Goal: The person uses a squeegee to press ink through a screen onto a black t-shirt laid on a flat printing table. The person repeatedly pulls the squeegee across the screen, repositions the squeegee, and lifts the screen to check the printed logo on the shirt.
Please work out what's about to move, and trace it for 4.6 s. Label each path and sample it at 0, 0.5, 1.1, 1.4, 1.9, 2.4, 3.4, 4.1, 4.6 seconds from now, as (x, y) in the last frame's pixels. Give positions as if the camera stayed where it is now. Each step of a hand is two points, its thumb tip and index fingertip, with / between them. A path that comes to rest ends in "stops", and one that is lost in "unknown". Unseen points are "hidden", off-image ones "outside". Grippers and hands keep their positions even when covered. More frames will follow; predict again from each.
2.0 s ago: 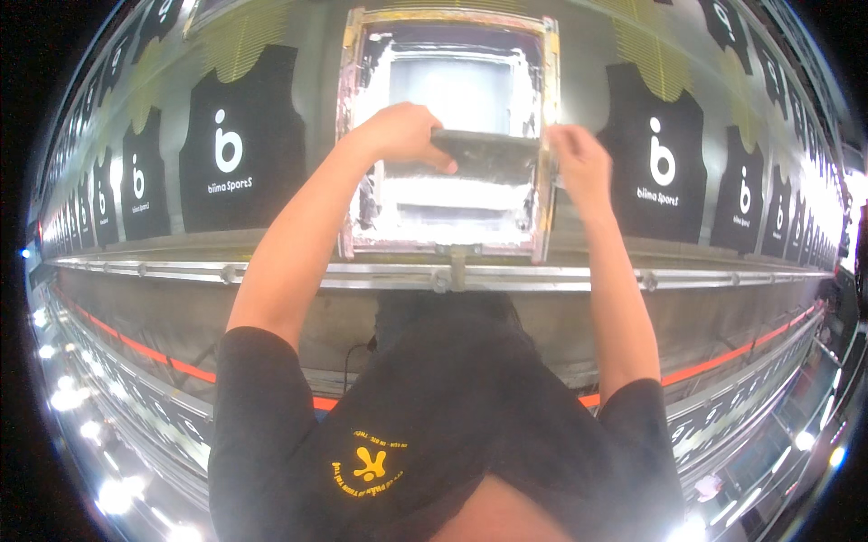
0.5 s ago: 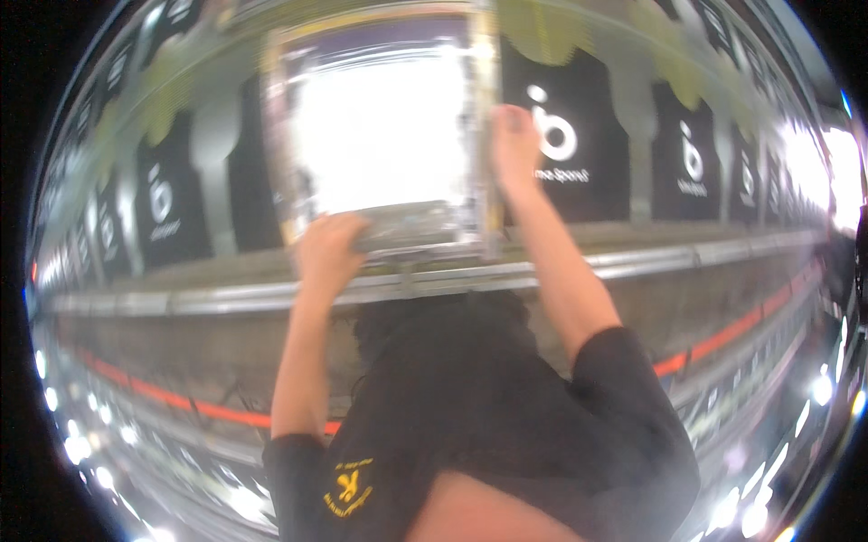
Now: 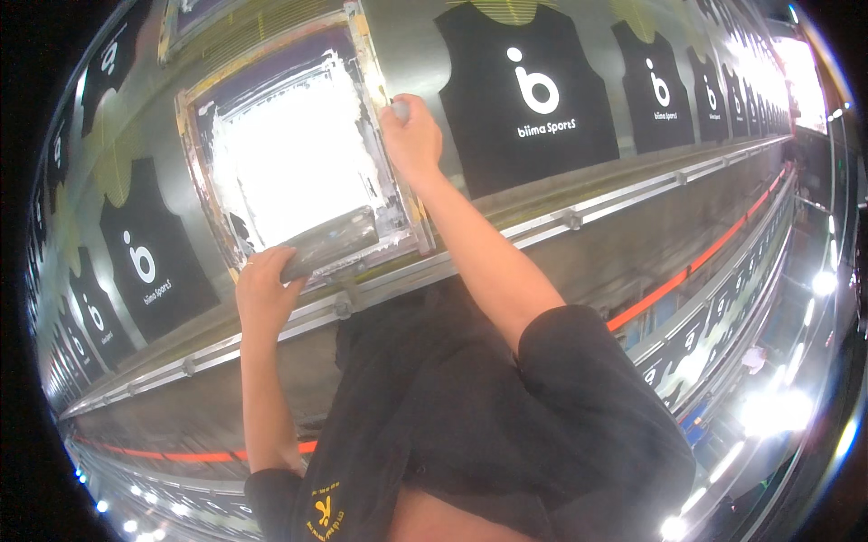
dark gray squeegee: (319, 248) (305, 200) (280, 96) (318, 209) (346, 276) (273, 82) (275, 79) (315, 219) (289, 124)
screen printing frame with white ink: (298, 156) (300, 164) (290, 174) stops
left hand: (298, 282)/(290, 254) (283, 229)/(271, 217) (277, 116)/(259, 110) (305, 229)/(291, 220) (325, 296)/(313, 281) (266, 101)/(247, 101) (274, 103)/(250, 100) (314, 247)/(291, 240) (275, 147)/(262, 129)
right hand: (386, 111)/(399, 101) (402, 106)/(424, 100) (302, 99)/(325, 75) (351, 208)/(348, 190) (383, 275)/(375, 259) (294, 85)/(318, 60) (292, 84)/(317, 60) (337, 232)/(364, 205) (425, 96)/(439, 101)

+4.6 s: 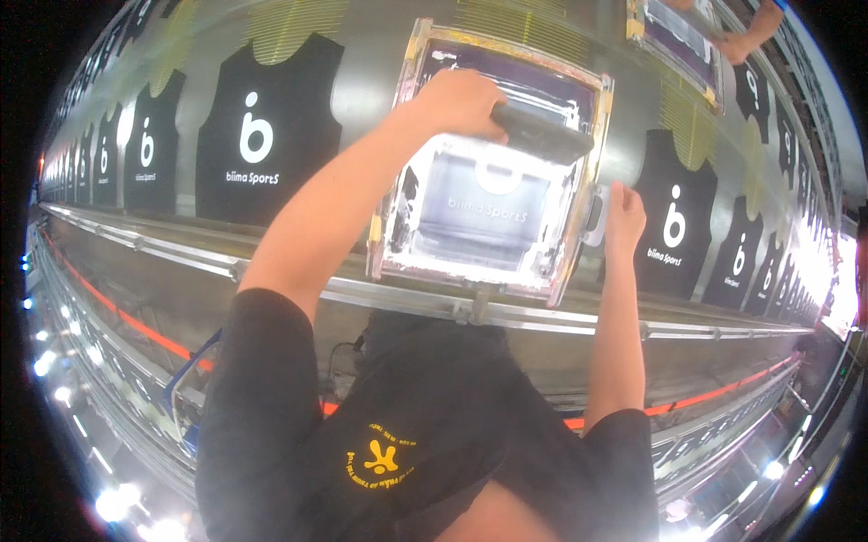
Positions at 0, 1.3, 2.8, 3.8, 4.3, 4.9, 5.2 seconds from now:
dark gray squeegee: (523, 130) (318, 229) (198, 235) (206, 225) (209, 224) (228, 234) (193, 166)
screen printing frame with white ink: (494, 169) (330, 135) (295, 118) (299, 127) (299, 127) (253, 153) (269, 152)
left hand: (502, 139)/(491, 110) (286, 239)/(295, 218) (178, 231)/(200, 209) (185, 224)/(195, 206) (192, 226)/(198, 208) (203, 256)/(205, 232) (196, 195)/(187, 202)
right hand: (616, 183)/(617, 189) (447, 127)/(458, 127) (287, 149)/(325, 129) (563, 269)/(561, 223) (554, 266)/(547, 202) (316, 145)/(346, 125) (334, 145)/(358, 133)

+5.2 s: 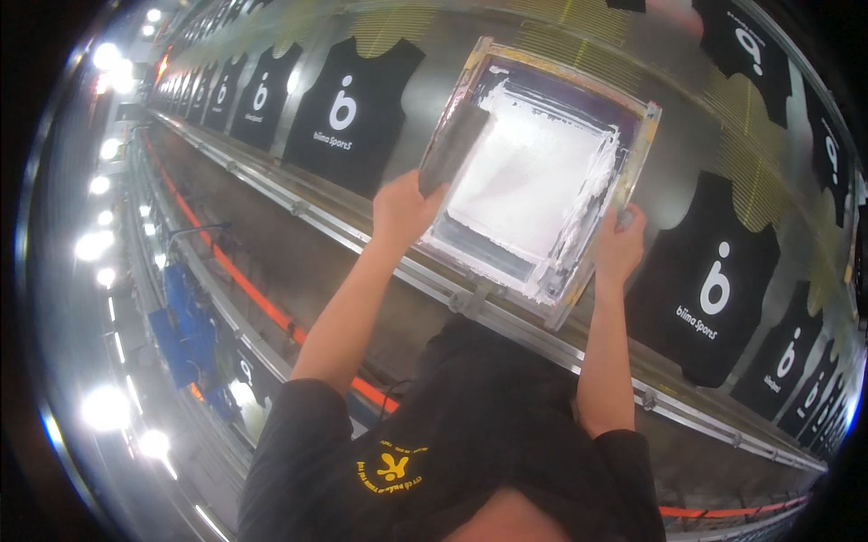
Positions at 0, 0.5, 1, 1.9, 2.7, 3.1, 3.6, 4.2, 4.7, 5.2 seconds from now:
dark gray squeegee: (450, 152) (449, 122) (493, 97) (577, 89) (489, 260) (536, 169) (560, 127) (563, 119) (524, 203) (516, 223)
left hand: (445, 186)/(424, 186) (449, 147)/(429, 152) (487, 124)/(466, 121) (557, 98)/(538, 79) (453, 262)/(461, 247) (518, 177)/(502, 153) (544, 137)/(525, 112) (542, 126)/(523, 103) (508, 206)/(495, 188) (496, 231)/(489, 202)
right hand: (612, 211)/(629, 207) (620, 205)/(639, 205) (618, 203)/(640, 203) (592, 104)/(619, 91) (512, 296)/(518, 282) (552, 194)/(581, 194) (575, 150)/(606, 152) (580, 140)/(607, 132) (539, 224)/(567, 220) (547, 225)/(572, 232)

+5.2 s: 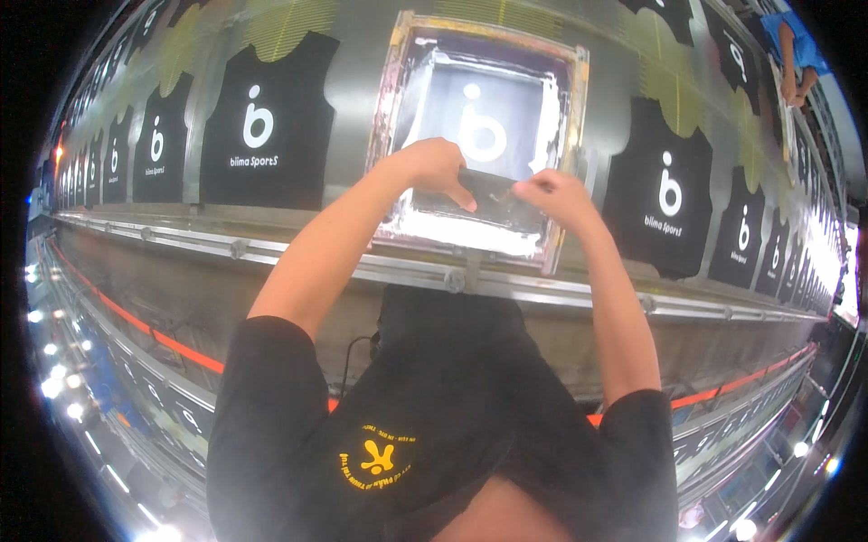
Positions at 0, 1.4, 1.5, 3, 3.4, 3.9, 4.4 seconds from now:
dark gray squeegee: (480, 196) (325, 209) (312, 208) (257, 173) (247, 231) (278, 52) (249, 179)
screen printing frame with white ink: (477, 141) (344, 121) (332, 123) (266, 131) stops
left hand: (466, 210)/(445, 184) (313, 224)/(312, 208) (296, 221)/(294, 206) (247, 181)/(237, 171) (234, 235)/(229, 220) (269, 68)/(262, 59) (241, 183)/(230, 175)
right hand: (515, 188)/(533, 189) (468, 112)/(473, 114) (445, 112)/(452, 114) (273, 180)/(274, 166) (270, 240)/(264, 226) (286, 63)/(312, 50) (261, 184)/(271, 175)

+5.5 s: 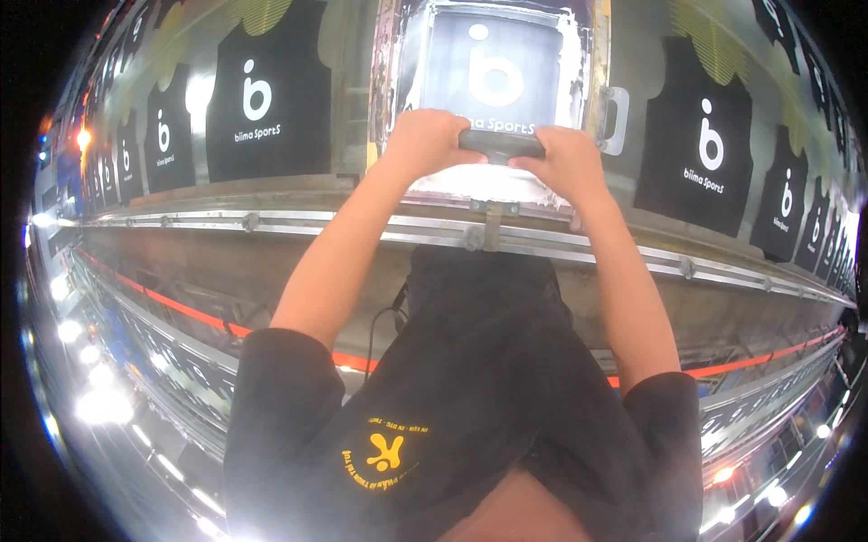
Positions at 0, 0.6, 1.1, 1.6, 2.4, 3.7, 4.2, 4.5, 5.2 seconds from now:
dark gray squeegee: (495, 145) (526, 23) (497, 139) (391, 172) (270, 47) (261, 204) (268, 24) (265, 93) (266, 29)
screen printing frame with white ink: (491, 89) (491, 89) (498, 84) (396, 65) (288, 100) (263, 107) stops
left hand: (481, 163)/(453, 143) (500, 34)/(482, 15) (467, 150)/(467, 127) (374, 188)/(371, 168) (258, 63)/(251, 53) (249, 216)/(244, 197) (261, 44)/(253, 33) (258, 107)/(242, 99) (257, 48)/(250, 40)
right hand: (513, 166)/(544, 152) (636, 89)/(637, 101) (625, 72)/(622, 81) (548, 42)/(550, 44) (355, 72)/(377, 73) (285, 216)/(275, 201) (274, 33)/(296, 16) (278, 101)/(294, 85) (274, 39)/(298, 25)

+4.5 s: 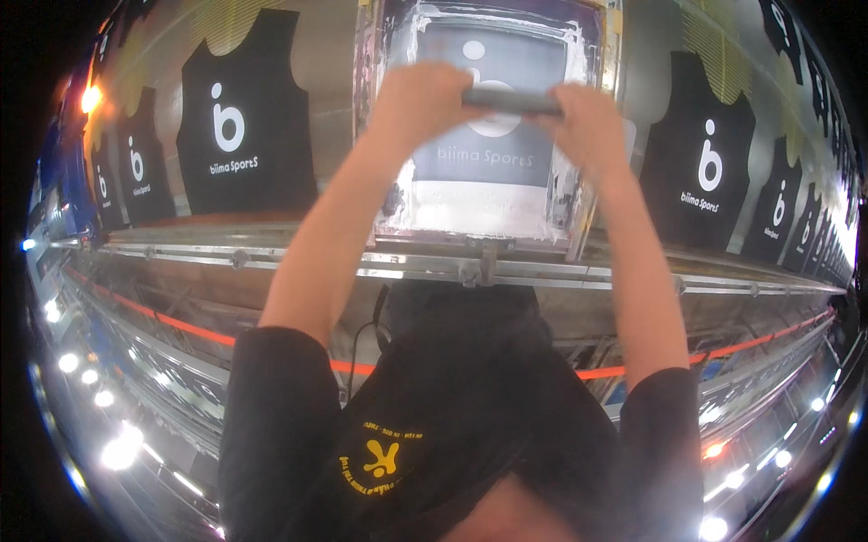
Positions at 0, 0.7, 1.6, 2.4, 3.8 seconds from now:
dark gray squeegee: (502, 100) (506, 7) (501, 174) (502, 106) (538, 181)
blue sliding dryer unit: (76, 169) (76, 169) (76, 169) (76, 169) (98, 208)
left hand: (488, 116)/(451, 95) (490, 28)/(459, 7) (495, 200)/(465, 162) (471, 121)/(466, 102) (147, 277)/(155, 270)
right hand: (525, 119)/(551, 107) (528, 30)/(558, 27) (531, 183)/(556, 171) (627, 105)/(622, 110) (578, 209)/(582, 190)

